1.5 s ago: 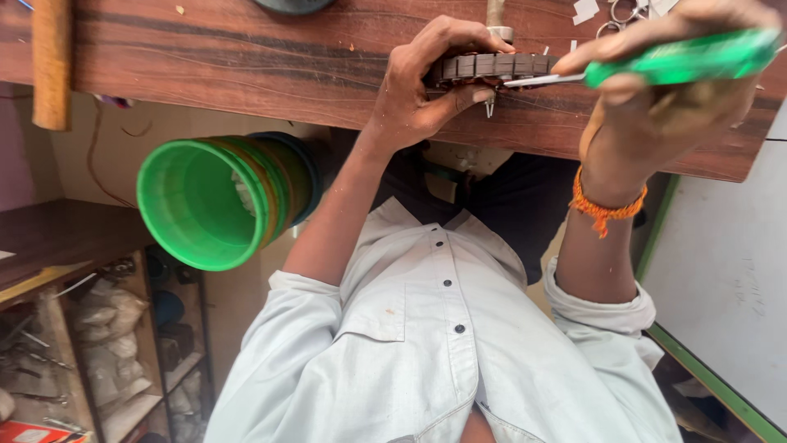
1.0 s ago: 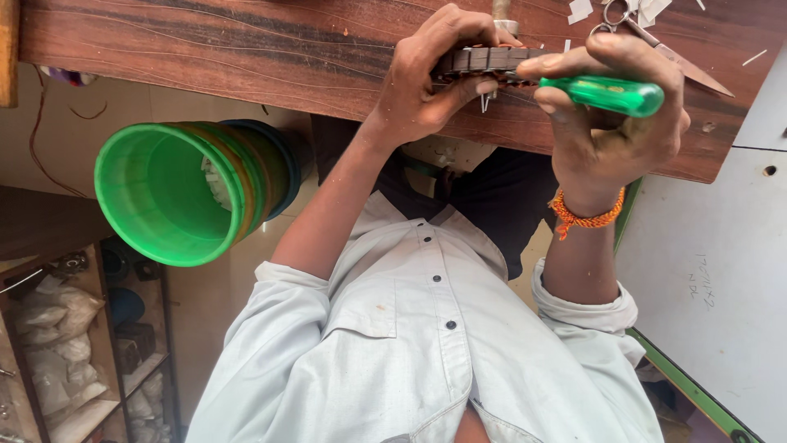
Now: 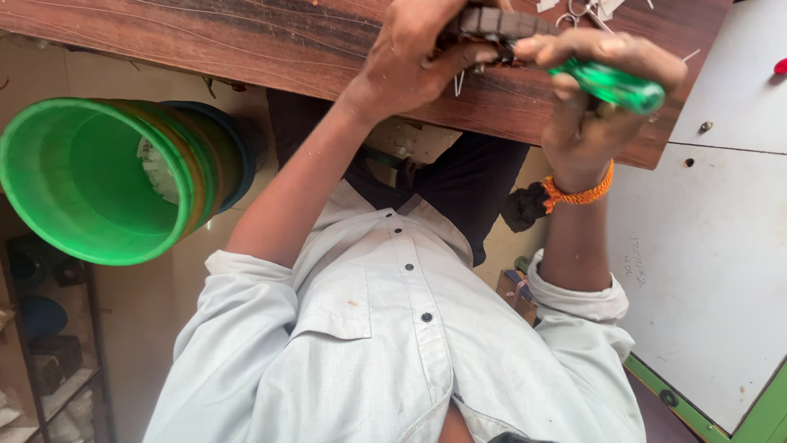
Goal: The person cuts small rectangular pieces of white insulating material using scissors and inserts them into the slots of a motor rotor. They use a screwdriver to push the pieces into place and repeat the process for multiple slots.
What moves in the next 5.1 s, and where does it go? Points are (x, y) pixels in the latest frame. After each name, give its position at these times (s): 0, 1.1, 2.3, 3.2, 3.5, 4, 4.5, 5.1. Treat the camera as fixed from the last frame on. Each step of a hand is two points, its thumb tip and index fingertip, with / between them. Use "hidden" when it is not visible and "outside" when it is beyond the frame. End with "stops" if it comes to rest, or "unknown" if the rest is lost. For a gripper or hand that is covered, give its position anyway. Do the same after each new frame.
round motor rotor with copper windings: (498, 30) (476, 17) (468, 17) (426, 25) (429, 30) (434, 23) (444, 9) (436, 38)
green-handled screwdriver: (587, 76) (597, 46) (545, 79) (552, 54) (540, 62) (546, 56) (503, 75) outside
left hand: (489, 55)/(489, 1) (453, 27)/outside (454, 40)/outside (401, 44)/outside (400, 52)/(398, 1) (420, 42)/outside (433, 23)/outside (430, 51)/(447, 8)
right hand: (575, 71)/(613, 39) (598, 51)/(642, 0) (528, 85)/(563, 57) (557, 55)/(594, 24) (543, 66)/(580, 38) (519, 47)/(558, 17) (474, 54)/(504, 37) outside

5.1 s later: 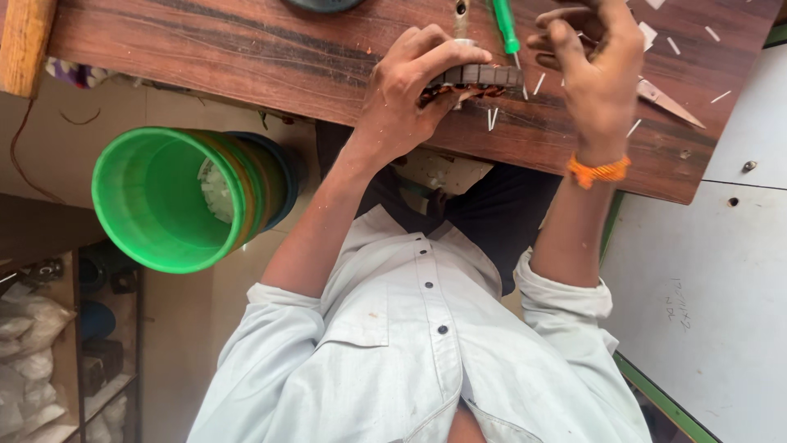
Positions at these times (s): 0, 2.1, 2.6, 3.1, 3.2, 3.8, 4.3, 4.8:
round motor rotor with copper windings: (473, 80) (455, 29) (454, 48) stops
metal scissors: (644, 89) (644, 89) (644, 89) (644, 89) (644, 89) (644, 89) (673, 77) (575, 164)
small white insulating piece: hidden hidden (677, 154) (598, 200) (543, 204) (457, 188) (425, 165) (541, 107)
left hand: (467, 91)/(484, 56) (430, 38)/outside (313, 12)/(344, 10) (444, 188)/(446, 183) (475, 212)/(480, 197) (465, 194)/(464, 191) (437, 165)/(433, 165) (541, 103)/(560, 61)

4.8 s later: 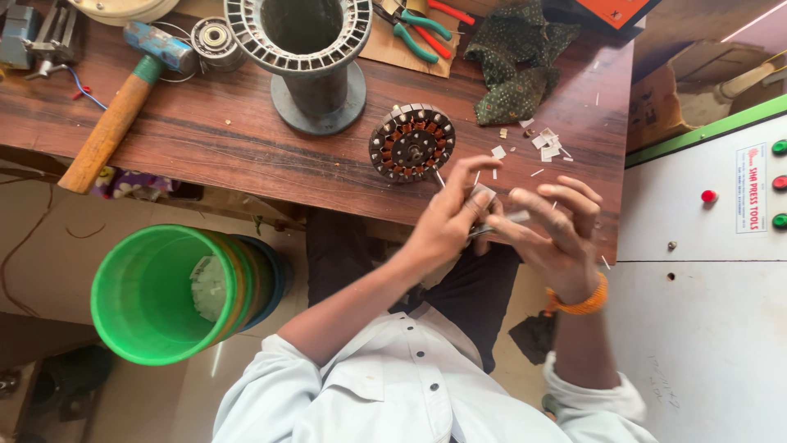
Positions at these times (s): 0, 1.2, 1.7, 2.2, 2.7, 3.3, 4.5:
metal scissors: (504, 221) (474, 262) (454, 258) (458, 256) (485, 260) (529, 242) (531, 284)
small white insulating piece: (482, 194) (455, 213) (450, 219) (454, 218) (445, 203) hidden hidden
left hand: (481, 191)/(489, 163) (453, 213)/(460, 206) (452, 213)/(451, 219) (454, 210)/(455, 217) (441, 198)/(446, 204) (470, 273)/(489, 247) (463, 280)/(479, 266)
right hand: (496, 236)/(500, 225) (450, 340)/(440, 296) (437, 341)/(423, 294) (441, 336)/(434, 298) (450, 326)/(441, 306) (472, 277)/(485, 256) (464, 277)/(483, 269)

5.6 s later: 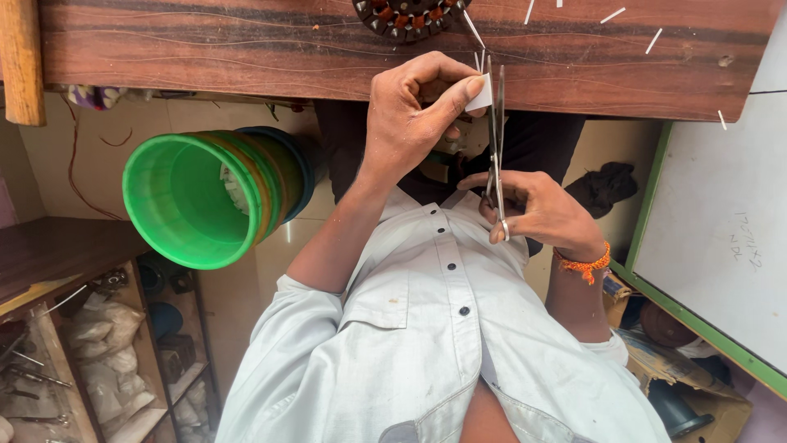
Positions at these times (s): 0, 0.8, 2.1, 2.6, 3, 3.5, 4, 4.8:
metal scissors: (497, 148) (509, 151) (498, 144) (550, 119) (507, 145) (511, 151) outside (681, 4)
small white insulating piece: (480, 92) (477, 77) (482, 88) (484, 67) (504, 94) (492, 90) (456, 64) (492, 111)
left hand: (476, 82)/(480, 79) (473, 67)/(476, 67) (472, 74)/(476, 65) (481, 74)/(480, 41) (496, 91)/(499, 78) (487, 79)/(492, 75) (450, 75)/(449, 67) (487, 106)/(488, 102)
right hand: (484, 245)/(465, 189) (492, 230)/(486, 211) (483, 232)/(483, 207) (489, 215)/(487, 158) (478, 242)/(468, 178) (484, 231)/(482, 209) (691, 76)/(743, 27) (505, 106)/(507, 97)

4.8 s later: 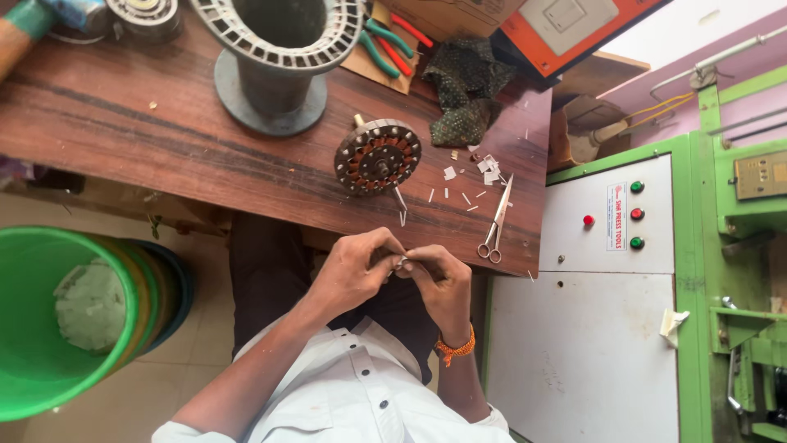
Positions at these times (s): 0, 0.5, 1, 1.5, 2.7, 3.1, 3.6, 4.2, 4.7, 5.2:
small white insulating piece: (402, 262) (397, 259) (392, 239) (430, 252) (393, 262) (377, 269) (373, 249) (384, 262) (391, 278) (432, 227)
left hand: (401, 258)/(401, 255) (393, 258)/(396, 259) (393, 241)/(391, 235) (427, 257)/(430, 246) (388, 263)/(390, 255) (371, 266)/(375, 263) (367, 253)/(369, 244) (391, 268)/(388, 249) (395, 283)/(390, 270) (381, 160)/(363, 127)
right hand: (409, 260)/(411, 254) (404, 257)/(404, 256) (399, 239)/(398, 233) (432, 252)/(435, 242) (394, 264)/(400, 263) (377, 271)/(383, 268) (377, 253)/(376, 244) (388, 261)/(396, 255) (397, 279)/(398, 277) (435, 226)/(438, 221)

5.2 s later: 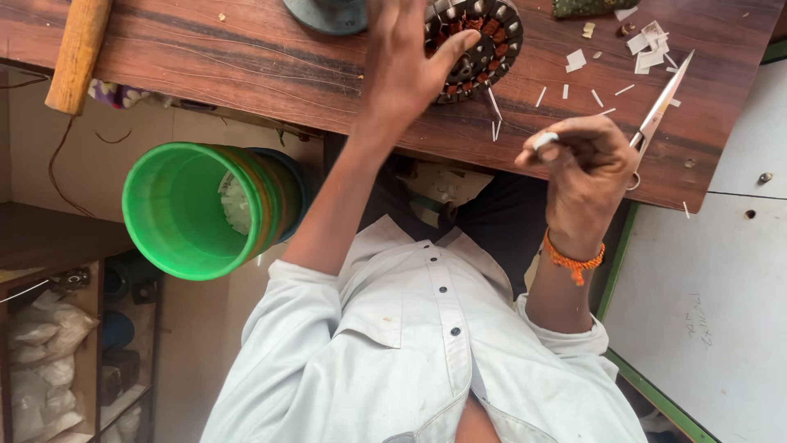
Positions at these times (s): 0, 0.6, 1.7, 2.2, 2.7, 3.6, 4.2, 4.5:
round motor rotor with copper windings: (471, 44) (504, 76) (526, 64) (519, 69) (529, 67) (542, 37) (510, 55) (510, 68)
small white insulating piece: (544, 140) (524, 86) (533, 73) (524, 80) (523, 78) (560, 68) (550, 83) (531, 75)
left hand: (481, 44)/outside (502, 87)/(504, 35) (522, 84)/(510, 53) (494, 92)/(517, 53) (518, 87)/(522, 49) (539, 62)/(517, 51) (511, 89)/(506, 40) (507, 93)/(509, 49)
right hand: (548, 138)/(553, 131) (535, 85)/(539, 84) (540, 70)/(547, 68) (535, 76)/(544, 74) (538, 78)/(532, 77) (574, 70)/(568, 68) (559, 75)/(570, 73) (540, 71)/(543, 67)

